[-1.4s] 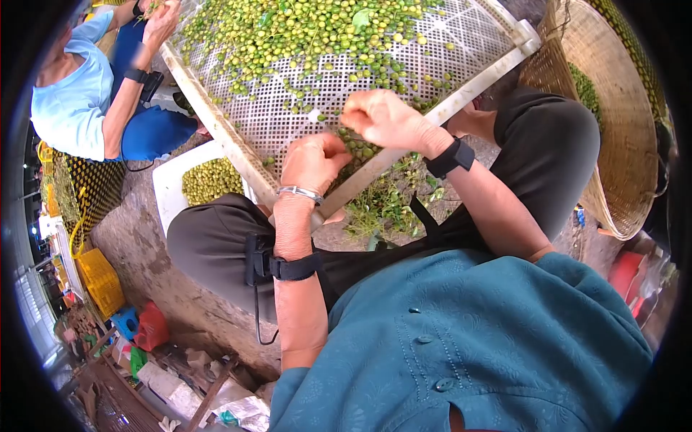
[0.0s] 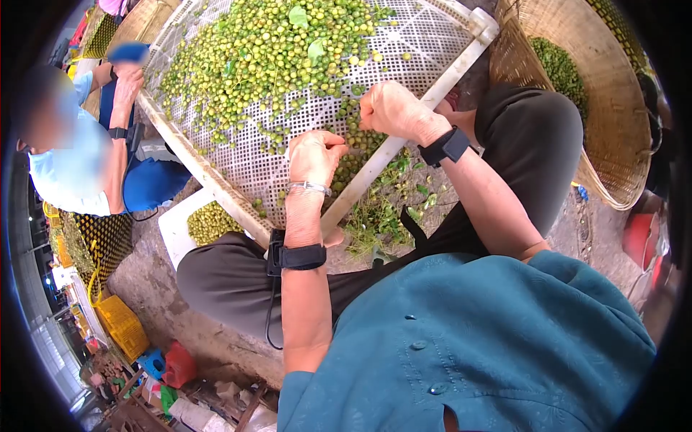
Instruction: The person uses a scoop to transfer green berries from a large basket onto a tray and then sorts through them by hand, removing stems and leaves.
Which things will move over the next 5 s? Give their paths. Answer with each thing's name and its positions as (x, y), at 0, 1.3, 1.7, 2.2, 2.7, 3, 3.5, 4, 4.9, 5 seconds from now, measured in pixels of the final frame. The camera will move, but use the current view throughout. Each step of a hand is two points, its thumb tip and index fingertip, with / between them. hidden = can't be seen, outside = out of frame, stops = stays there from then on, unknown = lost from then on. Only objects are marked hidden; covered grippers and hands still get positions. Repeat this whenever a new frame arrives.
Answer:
small green leaf: (316, 50) (316, 50) (316, 50) (316, 50) (316, 50) (323, 56) (327, 86) hidden hidden hidden
left hand: (341, 147)/(336, 139) (310, 142)/(305, 142) (290, 134)/(289, 131) (341, 161)/(336, 155) (358, 130)/(354, 113) (350, 90)/(332, 60) (343, 155)/(333, 130) (321, 113)/(315, 108) (311, 120)/(304, 111) (302, 117)/(293, 110)
right hand: (369, 119)/(372, 118) (325, 152)/(327, 148) (314, 143)/(315, 132) (337, 135)/(340, 134) (368, 111)/(373, 112) (373, 116)/(376, 113) (370, 96)/(372, 97) (350, 106)/(351, 103) (360, 105)/(358, 101) (364, 104)/(361, 104)

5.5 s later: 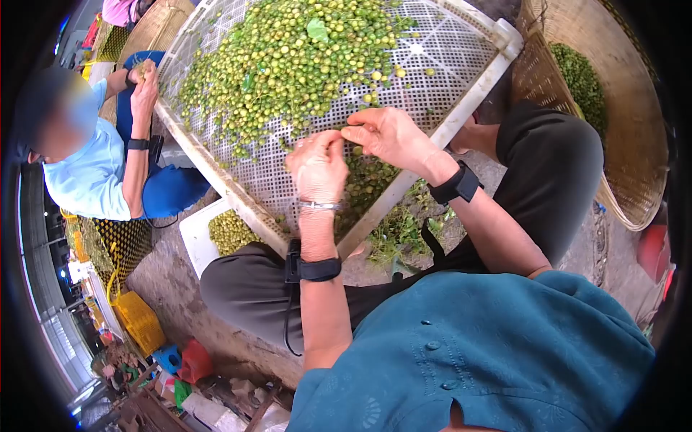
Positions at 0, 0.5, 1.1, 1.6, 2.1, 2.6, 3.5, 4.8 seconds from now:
left hand: (335, 139)/(335, 134) (338, 138)/(336, 132) (351, 154)/(349, 142) (348, 191)/(346, 189) (292, 152)/(283, 147) (350, 110)/(343, 99) (361, 160)/(332, 129) (349, 135)/(346, 126)
right hand: (350, 133)/(356, 135) (349, 148)/(348, 149) (359, 150)/(368, 153) (393, 144)/(389, 137) (388, 127)/(389, 124) (391, 152)/(385, 154) (379, 145)/(376, 126) (356, 125)/(355, 131)

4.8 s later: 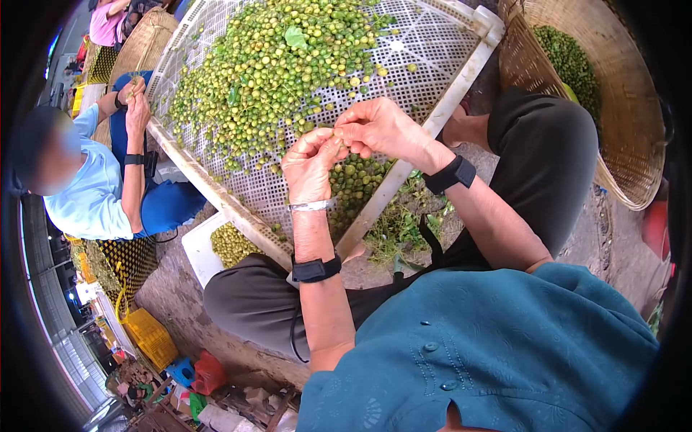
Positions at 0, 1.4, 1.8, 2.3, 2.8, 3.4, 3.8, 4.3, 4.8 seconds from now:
left hand: (334, 139)/(330, 130) (311, 134)/(308, 135) (376, 210)/(382, 203) (283, 154)/(276, 151) (301, 151)/(308, 142) (320, 158)/(319, 145) (333, 158)/(329, 140) (314, 152)/(320, 145) (378, 242)/(387, 233)
right hand: (339, 129)/(340, 135) (326, 137)/(328, 152) (368, 150)/(375, 145) (361, 138)/(367, 140) (326, 139)/(319, 133) (331, 147)/(336, 144) (328, 125)/(321, 134) (323, 142)/(316, 145) (351, 149)/(350, 136)

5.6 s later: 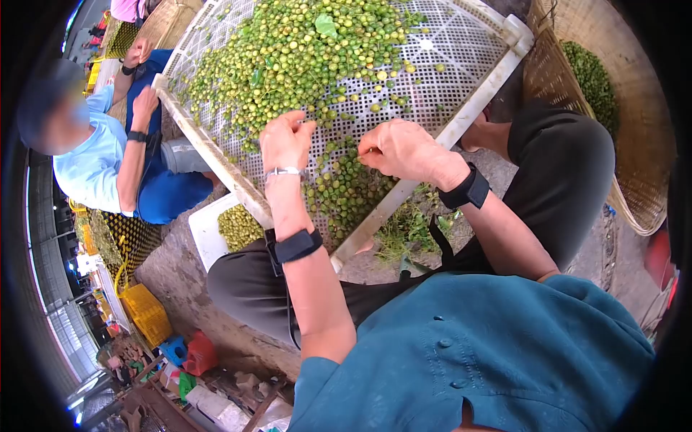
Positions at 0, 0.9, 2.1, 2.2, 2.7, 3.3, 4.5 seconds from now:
left hand: (316, 129)/(306, 126) (321, 119)/(318, 106) (341, 110)/(335, 102) (344, 111)/(337, 102) (364, 122)/(360, 106) (334, 98)/(333, 95) (358, 110)/(356, 104)
right hand: (368, 162)/(371, 161) (372, 147)/(373, 148) (379, 116)/(376, 112) (379, 114)/(376, 112) (364, 110)/(364, 117) (378, 95)/(373, 101) (370, 104)/(372, 115)

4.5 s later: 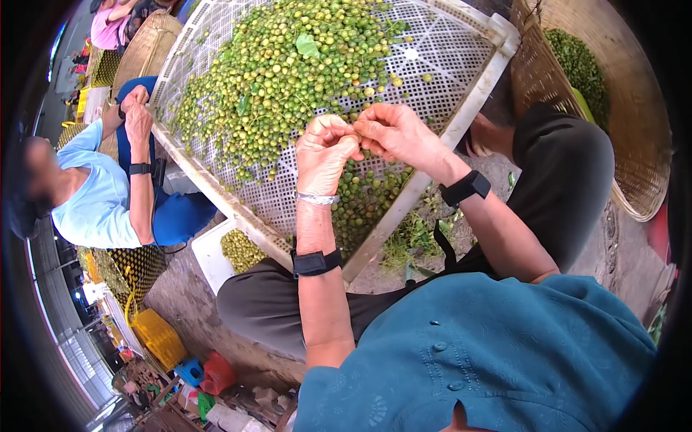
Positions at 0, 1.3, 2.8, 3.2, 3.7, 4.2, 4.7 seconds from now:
left hand: (349, 133)/(346, 127) (340, 147)/(346, 142) (373, 150)/(372, 144) (360, 163)/(357, 160) (375, 170)/(375, 169) (442, 233)/(459, 212) (316, 138)/(311, 129)
right hand: (360, 128)/(362, 138) (349, 133)/(351, 143) (391, 130)/(389, 126) (373, 137)/(376, 135) (372, 140)/(371, 134) (442, 115)/(441, 110) (479, 83)/(472, 77)

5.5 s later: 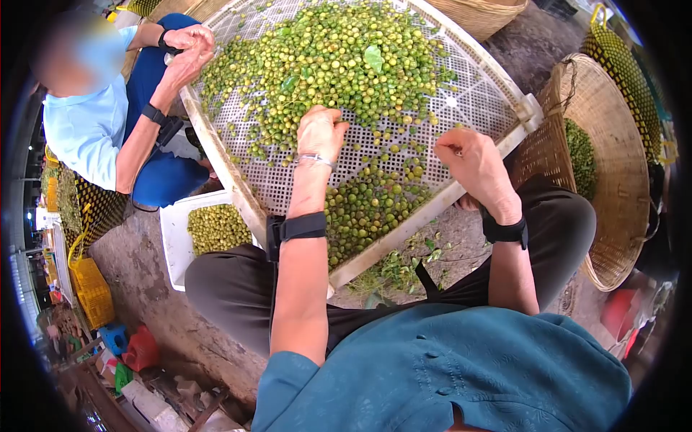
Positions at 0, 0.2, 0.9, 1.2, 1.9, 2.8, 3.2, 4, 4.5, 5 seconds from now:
left hand: (347, 125)/(336, 117) (343, 142)/(341, 140) (331, 171)/(323, 165) (351, 185)/(348, 179) (333, 221)/(324, 213) (315, 199)/(309, 198) (328, 205)/(322, 203) (330, 215)/(324, 206) (316, 220)/(314, 219) (325, 224)/(318, 223)
right hand: (447, 147)/(444, 146) (430, 147)/(428, 149) (417, 183)/(414, 181) (420, 227)/(409, 215) (355, 191)/(356, 188) (371, 186)/(369, 185) (382, 216)/(386, 213) (384, 215)/(383, 211) (380, 203)/(377, 204) (374, 209)/(375, 210)

